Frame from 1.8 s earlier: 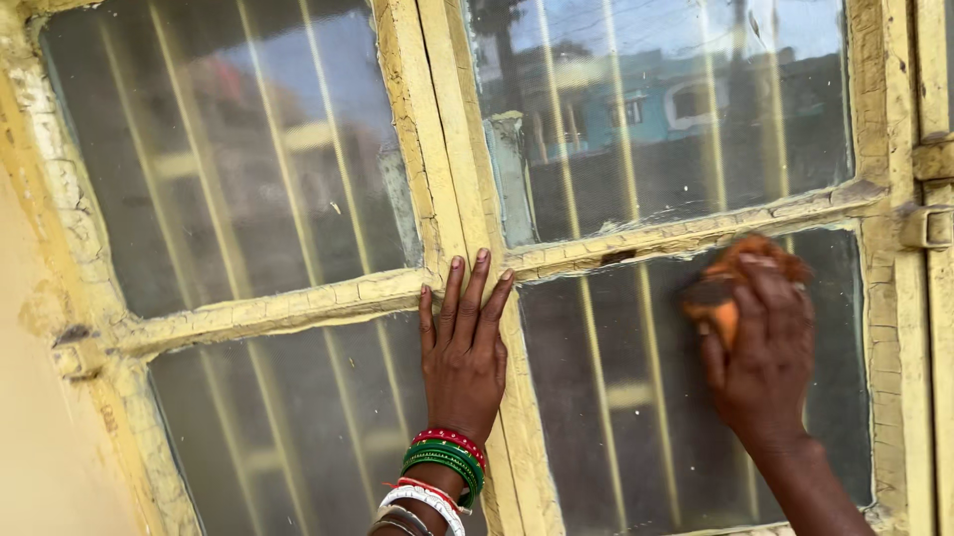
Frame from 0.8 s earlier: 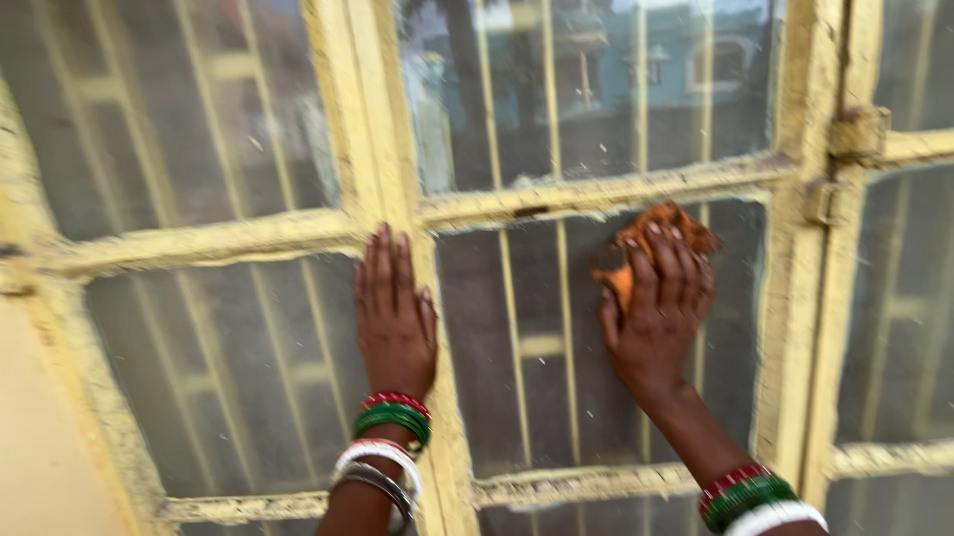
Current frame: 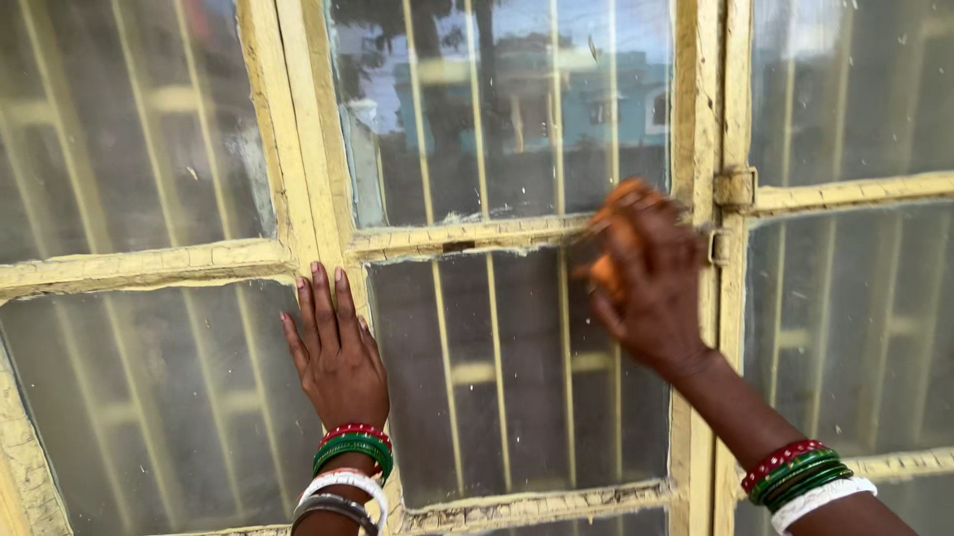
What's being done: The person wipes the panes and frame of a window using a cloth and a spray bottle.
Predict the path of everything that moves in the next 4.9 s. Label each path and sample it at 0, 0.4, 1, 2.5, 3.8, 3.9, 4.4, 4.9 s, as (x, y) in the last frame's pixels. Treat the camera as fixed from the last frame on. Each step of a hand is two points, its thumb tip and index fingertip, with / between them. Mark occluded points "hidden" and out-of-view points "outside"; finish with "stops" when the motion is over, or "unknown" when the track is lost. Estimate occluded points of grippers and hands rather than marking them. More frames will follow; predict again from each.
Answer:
orange cleaning cloth: (629, 235) (506, 222) (626, 216) (580, 283) (436, 412) (437, 431) (436, 483) (464, 437)
left hand: (357, 318)/(338, 270) (358, 318)/(338, 269) (359, 322)/(338, 277) (357, 323)/(336, 274) (355, 324)/(339, 277) (358, 325)/(340, 278) (362, 369)/(342, 324) (361, 371)/(342, 323)
right hand: (590, 284)/(607, 220) (469, 274)/(483, 217) (585, 247)/(622, 203) (543, 315)/(573, 264) (451, 438)/(406, 415) (451, 473)/(400, 441) (472, 496)/(423, 498) (491, 467)/(439, 456)

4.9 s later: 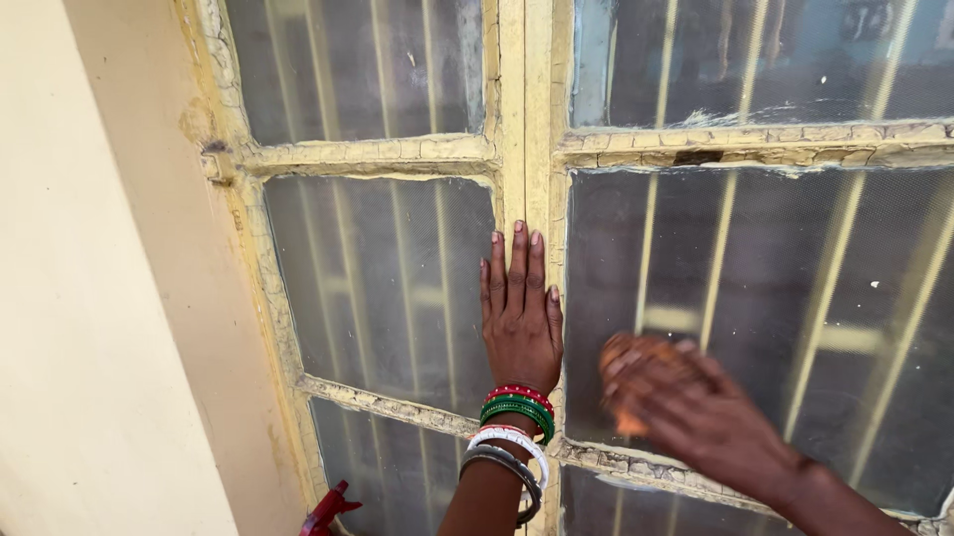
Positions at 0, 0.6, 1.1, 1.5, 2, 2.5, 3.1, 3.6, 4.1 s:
orange cleaning cloth: (638, 383) (685, 329) (757, 325) (724, 236) (806, 215) (952, 319) (673, 414) (669, 358) (673, 333)
left hand: (546, 286)/(535, 232) (544, 283)/(530, 230) (622, 294)/(646, 231) stops
right hand: (664, 423)/(608, 394) (673, 394)/(654, 334) (726, 373)/(720, 328) (670, 303)/(685, 244) (733, 246)/(782, 187) (869, 344)/(945, 292) (655, 459)/(648, 414) (640, 409)/(652, 353) (649, 384)/(671, 323)

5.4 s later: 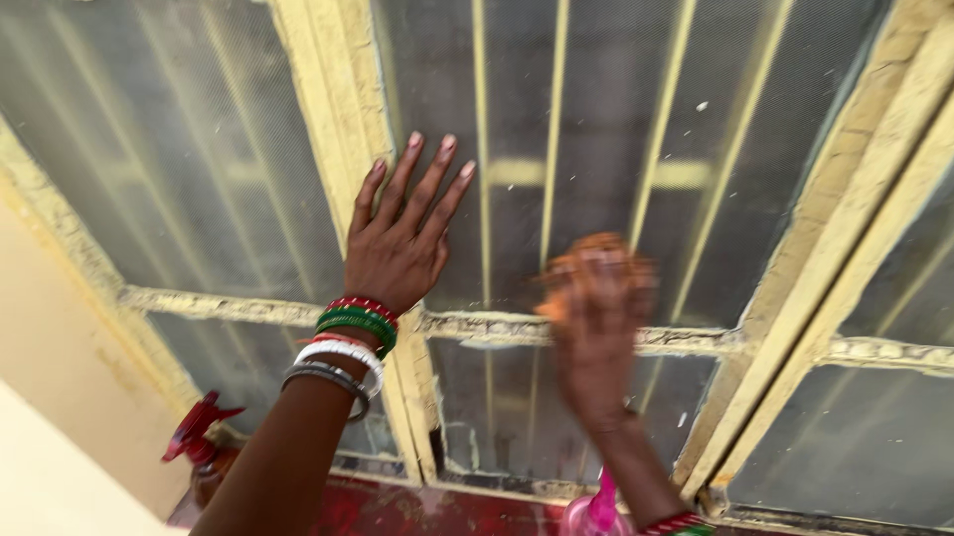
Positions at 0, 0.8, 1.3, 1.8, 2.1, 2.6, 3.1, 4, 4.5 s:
orange cleaning cloth: (596, 280) (706, 300) (512, 326) (506, 339) (441, 326) (521, 333) (657, 339) (653, 351) (717, 334)
left hand: (436, 222)/(469, 161) (438, 233)/(475, 171) (441, 238)/(475, 173) (434, 234)/(474, 172) (432, 232)/(475, 175) (433, 230)/(468, 177) (427, 233)/(474, 173) (538, 378)/(552, 328) (533, 375)/(551, 326)
right hand: (557, 310)/(572, 270) (664, 300)/(723, 273) (501, 375)/(476, 332) (496, 392)/(482, 344) (436, 378)/(426, 331) (502, 384)/(504, 340) (627, 374)/(650, 347) (641, 405)/(630, 370) (681, 368)/(708, 325)

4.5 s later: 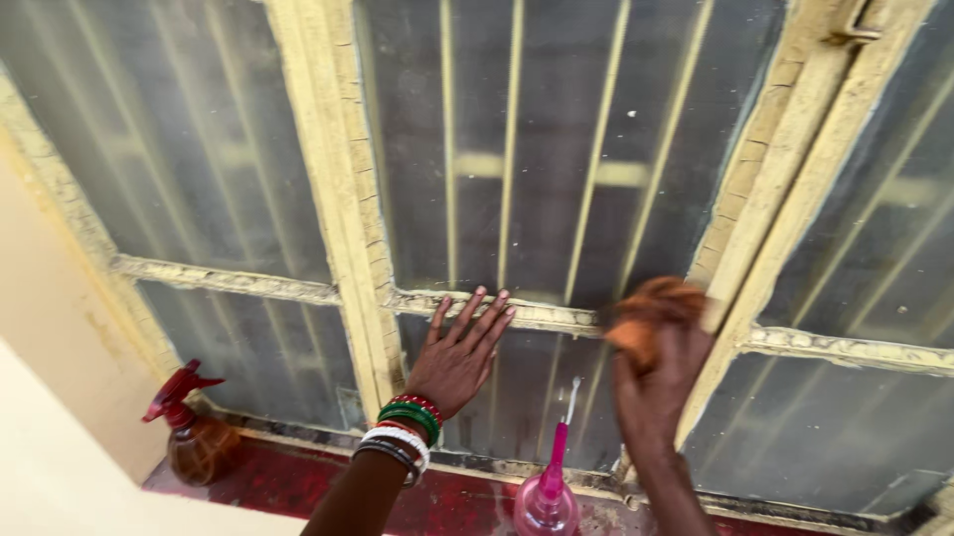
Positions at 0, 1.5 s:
orange cleaning cloth: (653, 319) (431, 260)
left hand: (493, 353)/(511, 307) (369, 296)/(357, 244)
right hand: (621, 348)/(645, 310) (448, 298)/(396, 268)

